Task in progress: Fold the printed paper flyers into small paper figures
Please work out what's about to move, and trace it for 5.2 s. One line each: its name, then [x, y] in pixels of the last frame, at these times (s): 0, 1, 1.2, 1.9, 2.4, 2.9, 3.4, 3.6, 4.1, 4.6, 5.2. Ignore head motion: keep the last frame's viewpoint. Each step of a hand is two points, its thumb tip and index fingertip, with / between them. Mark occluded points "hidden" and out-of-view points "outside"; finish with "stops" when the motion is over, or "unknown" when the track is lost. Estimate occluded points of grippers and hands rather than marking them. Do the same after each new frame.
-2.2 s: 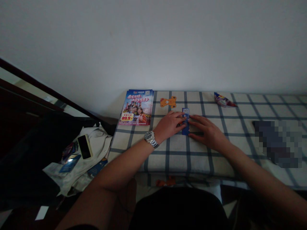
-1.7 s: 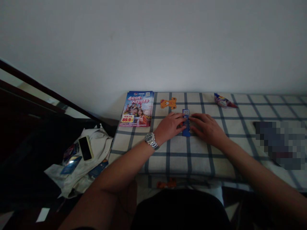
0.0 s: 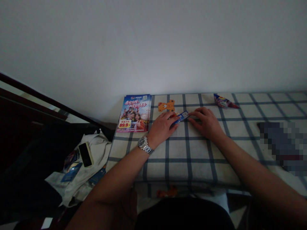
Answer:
left hand: [178, 125]/[181, 118] [179, 127]/[182, 122] [180, 126]/[183, 122] [178, 121]/[178, 120] [177, 120]/[179, 119] [180, 123]/[182, 121] [180, 127]/[182, 127] [179, 127]/[180, 127] [177, 124]/[178, 125] [178, 126]/[181, 127] [178, 126]/[180, 127]
right hand: [191, 119]/[188, 115] [188, 125]/[185, 122] [188, 124]/[186, 123] [191, 122]/[188, 116] [186, 131]/[180, 121] [186, 128]/[181, 125] [187, 129]/[183, 127] stops

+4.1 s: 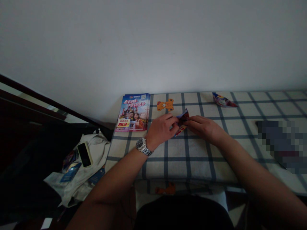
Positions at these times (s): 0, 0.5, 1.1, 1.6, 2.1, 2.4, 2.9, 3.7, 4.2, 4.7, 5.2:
folded colorful paper flyer: [182, 121] [183, 121] [183, 122] [182, 123] [183, 121] [182, 121] [182, 122] [182, 123] [182, 124] [182, 126] [183, 128]
left hand: [176, 123]/[177, 124] [177, 125]/[180, 126] [177, 125]/[179, 126] [176, 124]/[178, 125] [176, 122]/[182, 118] [176, 121]/[178, 115] [175, 122]/[178, 117] [175, 122]/[182, 114] [177, 118]/[181, 119] [181, 122]/[181, 119] [180, 119]/[177, 123]
right hand: [188, 128]/[182, 127] [186, 129]/[182, 126] [187, 129]/[183, 127] [188, 128]/[183, 127] [189, 126]/[183, 125] [187, 127]/[183, 124] [189, 123]/[191, 118] [189, 121]/[186, 118] [189, 123]/[185, 120] stops

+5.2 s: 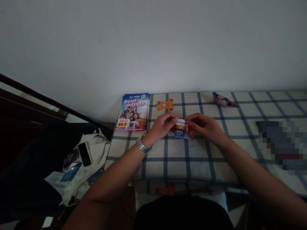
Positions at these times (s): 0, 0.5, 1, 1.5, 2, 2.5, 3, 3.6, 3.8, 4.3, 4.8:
folded colorful paper flyer: [183, 128] [185, 127] [186, 129] [186, 130] [185, 133] [185, 132] [185, 133] [186, 135] [186, 136] stops
left hand: [180, 119]/[177, 123] [180, 120]/[175, 123] [181, 122]/[178, 126] [183, 124]/[181, 126] [185, 125]/[183, 128] [184, 124]/[182, 126] [185, 125]/[183, 126] [185, 125]/[183, 128] [185, 126]/[183, 129] [185, 125]/[183, 128] [186, 126]/[184, 127]

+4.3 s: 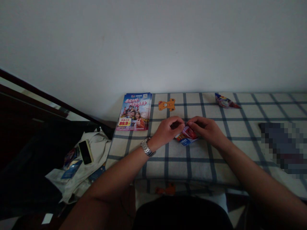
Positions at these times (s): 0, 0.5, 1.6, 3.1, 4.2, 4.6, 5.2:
folded colorful paper flyer: [186, 135] [185, 136] [183, 136] [186, 139] [183, 137] [183, 138] [184, 129]

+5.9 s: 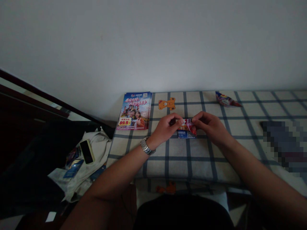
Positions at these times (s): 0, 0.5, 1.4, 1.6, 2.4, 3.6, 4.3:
folded colorful paper flyer: [187, 128] [185, 127] [188, 128] [188, 128] [190, 134] [189, 131] [186, 123]
left hand: [185, 120]/[183, 123] [184, 120]/[181, 123] [184, 119]/[182, 122] [184, 120]/[182, 122] [187, 126]/[185, 127] [186, 125]/[183, 125] [181, 121]/[177, 118]
right hand: [192, 120]/[194, 123] [194, 118]/[191, 121] [193, 118]/[195, 123] [193, 119]/[194, 123] [188, 125]/[190, 128] [191, 121]/[187, 121] [193, 119]/[194, 118]

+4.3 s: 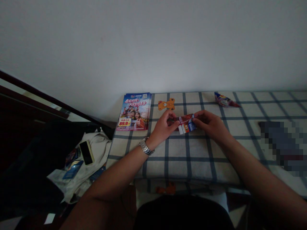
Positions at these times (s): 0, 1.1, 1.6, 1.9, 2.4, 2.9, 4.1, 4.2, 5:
folded colorful paper flyer: [186, 124] [185, 124] [184, 124] [184, 124] [184, 124] [184, 125] [182, 119] [182, 119] [185, 125]
left hand: [181, 122]/[176, 119] [180, 123]/[179, 122] [178, 122]/[178, 121] [178, 122]/[178, 122] [178, 123]/[178, 122] [181, 123]/[181, 121] [184, 126]/[180, 119] [183, 125]/[180, 120] [181, 124]/[183, 114]
right hand: [192, 120]/[193, 118] [185, 125]/[183, 116] [187, 125]/[182, 119] [187, 126]/[181, 120] [186, 126]/[182, 120] [189, 122]/[186, 119] [192, 121]/[192, 119] [192, 121]/[192, 119] [190, 125]/[191, 123]

